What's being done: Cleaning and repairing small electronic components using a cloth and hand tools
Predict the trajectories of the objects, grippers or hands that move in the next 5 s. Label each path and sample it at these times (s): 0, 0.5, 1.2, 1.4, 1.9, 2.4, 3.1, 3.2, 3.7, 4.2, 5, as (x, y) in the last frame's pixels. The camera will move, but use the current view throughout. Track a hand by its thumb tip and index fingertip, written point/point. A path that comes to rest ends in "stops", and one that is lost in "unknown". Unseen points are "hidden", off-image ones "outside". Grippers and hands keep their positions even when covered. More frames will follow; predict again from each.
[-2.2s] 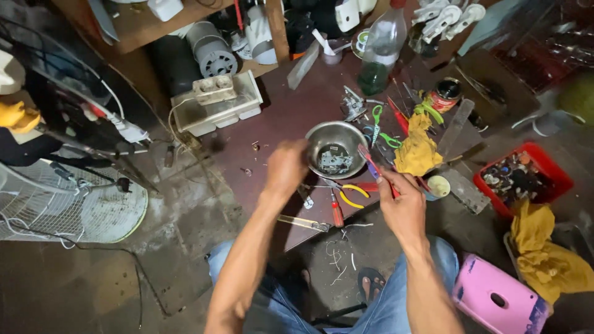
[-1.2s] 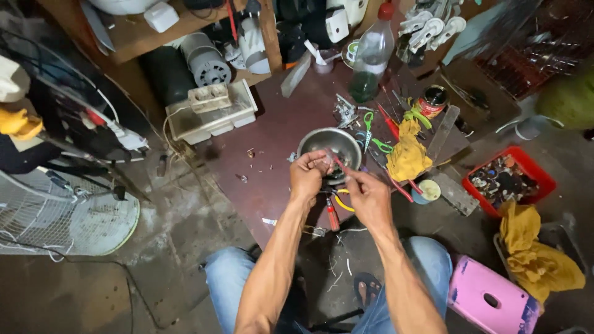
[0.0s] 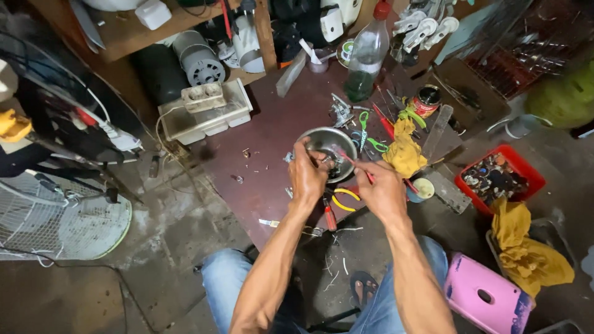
red toothbrush: (358, 167) (345, 171) (359, 165) (355, 167) (358, 166) (357, 159) (346, 149) (353, 148) (337, 168) (331, 156) (332, 149)
gray metal mounting plate: (323, 165) (323, 165) (323, 165) (323, 165) (323, 165) (332, 161) (329, 159) (327, 152) (322, 146) (324, 154) (326, 143)
small metal contact piece: (326, 162) (324, 165) hidden hidden hidden (243, 192) stops
left hand: (328, 166)/(310, 140) (328, 173)/(314, 139) (252, 192)/(248, 185) (247, 205)/(235, 188) (280, 176)/(276, 170) (321, 162)/(319, 164) (321, 166)/(321, 160) (322, 156)/(319, 153) (319, 151)/(325, 149) (324, 150)/(329, 149) (319, 144)/(324, 146)
right hand: (353, 176)/(348, 170) (353, 178)/(350, 171) (363, 178)/(361, 167) (356, 179)/(355, 168) (362, 178)/(361, 168) (355, 170)/(362, 162) (351, 157)/(344, 156) (357, 156)/(350, 151) (340, 186)/(335, 176) (335, 174)/(329, 165) (319, 176)/(332, 165)

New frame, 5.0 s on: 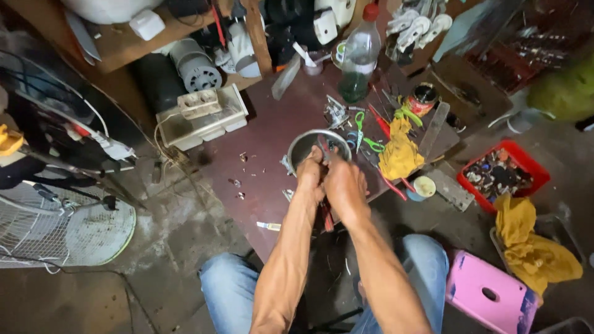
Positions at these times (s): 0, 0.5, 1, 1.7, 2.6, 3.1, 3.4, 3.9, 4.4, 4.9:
red toothbrush: (327, 152) (326, 163) (324, 159) (332, 160) (333, 161) (337, 164) (338, 163) (338, 174) (334, 168) (343, 166)
gray metal mounting plate: (322, 146) (321, 159) (321, 159) (306, 153) (319, 155) (318, 158) (319, 159) (314, 155) (315, 156) (321, 159)
left hand: (316, 147)/(321, 149) (316, 150)/(319, 149) (317, 157)/(319, 152) (299, 159)/(306, 154) (319, 161)/(321, 161) (319, 162)/(323, 160) (318, 162)/(323, 158) (312, 159)/(314, 153) (316, 158)/(318, 154) (318, 161)/(322, 153)
right hand: (315, 179)/(328, 167) (330, 180)/(325, 171) (329, 174)/(325, 167) (340, 166)/(345, 164) (340, 178)/(332, 170) (337, 179)/(330, 172) (341, 181)/(337, 175) (344, 185)/(339, 180) (339, 183)/(335, 177) (347, 179)/(341, 171)

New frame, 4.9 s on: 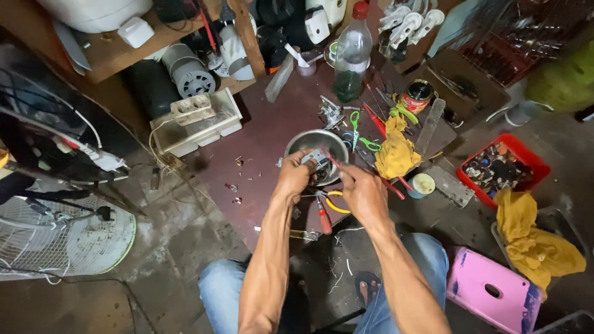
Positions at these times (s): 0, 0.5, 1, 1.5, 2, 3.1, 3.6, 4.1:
red toothbrush: (337, 164) (337, 162) (342, 155) (336, 159) (336, 167) (321, 170) (319, 171) (320, 161)
left hand: (312, 160)/(316, 152) (318, 168)/(319, 157) (308, 164)/(306, 154) (305, 161)/(307, 151) (317, 167)/(308, 153) (304, 159)/(304, 149) (308, 163)/(304, 152) (303, 166)/(300, 154)
right hand: (341, 178)/(336, 170) (343, 172)/(336, 166) (352, 167)/(345, 164) (339, 170)/(343, 167) (340, 183)/(334, 176) (327, 183)/(323, 177) (326, 182)/(322, 176) (324, 178)/(323, 173)

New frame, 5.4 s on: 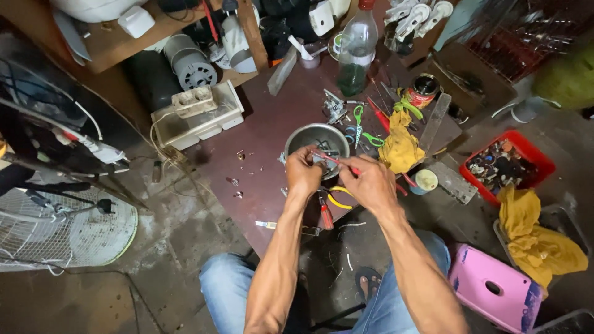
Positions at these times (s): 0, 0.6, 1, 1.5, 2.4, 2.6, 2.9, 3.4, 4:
left hand: (322, 166)/(319, 150) (318, 166)/(315, 150) (318, 168)/(313, 152) (311, 164)/(305, 152) (317, 161)/(310, 150) (313, 160)/(309, 149) (313, 160)/(311, 150) (316, 159)/(313, 150) (322, 162)/(322, 152)

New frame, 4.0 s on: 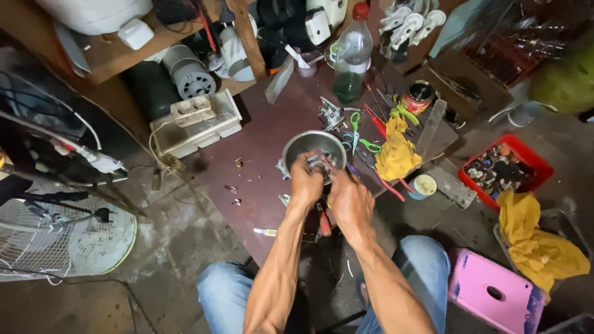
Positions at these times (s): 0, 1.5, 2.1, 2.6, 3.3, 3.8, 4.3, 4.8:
red toothbrush: (329, 166) (330, 159) (324, 172) (332, 162) (336, 159) (344, 161) (336, 164) (330, 157)
gray metal mounting plate: (316, 161) (303, 154) (303, 155) (309, 159) (312, 159) (311, 157) (307, 156) (297, 155)
left hand: (320, 165)/(319, 155) (302, 163)/(300, 147) (303, 162)/(299, 150) (303, 164)/(301, 152) (306, 167)/(306, 158) (304, 162)/(306, 154) (303, 166)/(296, 149) (296, 164)/(294, 150)
right hand: (332, 181)/(330, 175) (337, 167)/(334, 172) (333, 180)/(328, 173) (335, 176)/(331, 169) (340, 172)/(336, 167) (346, 175)/(342, 168) (344, 176)/(338, 170) (336, 177)/(333, 173)

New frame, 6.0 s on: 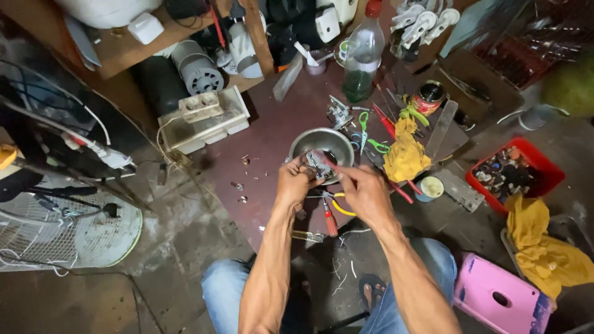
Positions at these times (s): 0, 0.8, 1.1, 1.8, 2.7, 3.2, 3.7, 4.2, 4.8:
red toothbrush: (334, 168) (333, 172) (340, 174) (340, 160) (347, 178) stops
gray metal mounting plate: (316, 164) (313, 156) (310, 152) (305, 148) (318, 154) (336, 145) (382, 172) (395, 220) (385, 257)
small yellow cloth: (406, 153) (406, 153) (406, 153) (406, 153) (410, 148) (390, 152) (401, 199) (400, 240) (368, 301)
left hand: (313, 173)/(317, 160) (309, 170)/(310, 155) (309, 163)/(306, 147) (303, 158)/(297, 142) (312, 161)/(315, 140) (330, 141)/(329, 144) (372, 170)/(369, 171) (382, 217)/(381, 216) (325, 276)/(350, 256)
right hand: (342, 179)/(336, 171) (342, 186)/(338, 179) (344, 184)/(340, 177) (349, 179)/(341, 169) (425, 142)/(424, 139) (423, 149)/(419, 145) (423, 199)/(404, 184) (395, 234)/(397, 226) (400, 254)/(399, 274)

